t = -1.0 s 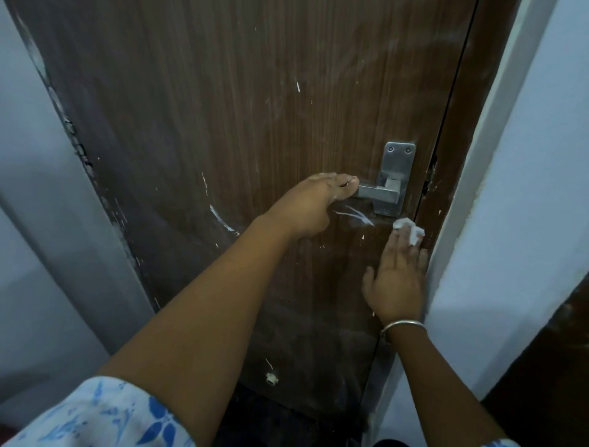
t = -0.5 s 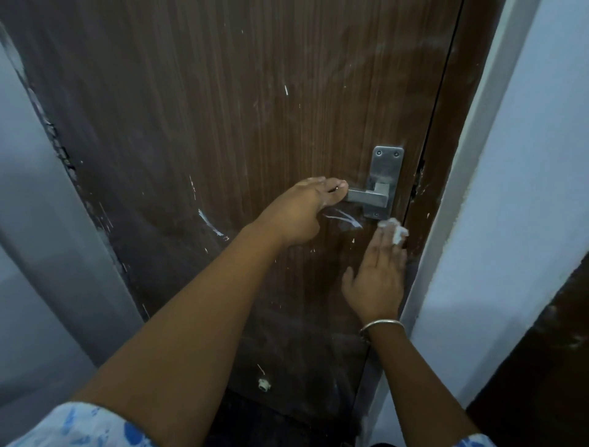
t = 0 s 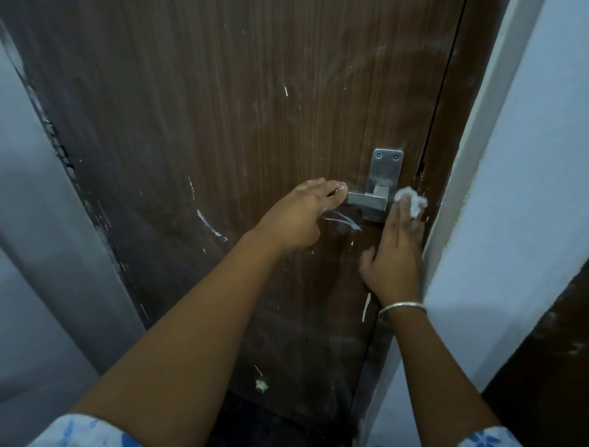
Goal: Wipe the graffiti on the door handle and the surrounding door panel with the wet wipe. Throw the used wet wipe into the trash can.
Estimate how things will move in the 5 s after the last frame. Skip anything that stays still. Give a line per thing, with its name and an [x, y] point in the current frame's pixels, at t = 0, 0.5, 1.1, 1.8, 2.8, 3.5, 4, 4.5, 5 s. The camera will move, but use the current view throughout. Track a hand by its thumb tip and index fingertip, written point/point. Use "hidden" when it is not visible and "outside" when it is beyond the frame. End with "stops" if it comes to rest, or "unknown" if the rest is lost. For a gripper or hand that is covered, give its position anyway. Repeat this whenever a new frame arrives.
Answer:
crumpled white wet wipe: [410, 200] [354, 230] [354, 219] [349, 216] [353, 160] [316, 248] [384, 295] [401, 309] [321, 211]
left hand: [306, 218]/[345, 179] [308, 217]/[344, 181] [305, 221]/[343, 182] [305, 220]/[344, 181] [283, 220]/[298, 166] [273, 255]/[287, 202] [364, 315]/[358, 254] [372, 319]/[366, 291] [265, 280]/[261, 250]
right hand: [373, 248]/[397, 201] [316, 274]/[341, 231] [327, 271]/[346, 222] [336, 275]/[340, 226] [317, 220]/[340, 168] [331, 285]/[327, 267] [388, 297]/[381, 294] [404, 320]/[391, 299] [305, 279]/[309, 223]

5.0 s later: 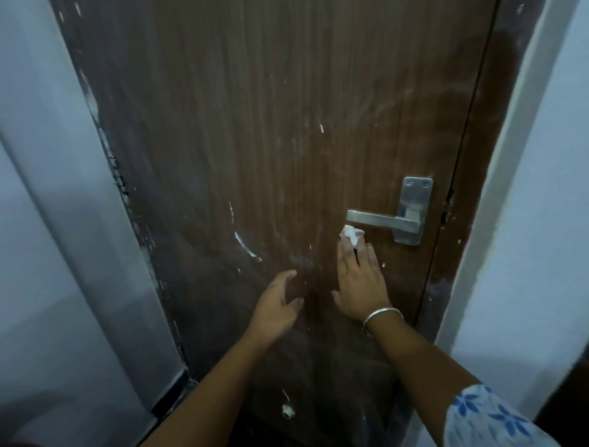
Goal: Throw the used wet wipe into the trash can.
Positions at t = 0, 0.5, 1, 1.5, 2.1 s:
crumpled white wet wipe: [352, 234] [322, 266] [439, 375] hidden hidden
left hand: [301, 299]/[296, 270] [302, 309]/[297, 280] [441, 399]/[443, 375] unknown
right hand: [338, 299]/[341, 245] [328, 292]/[320, 269] [431, 375]/[436, 358] unknown

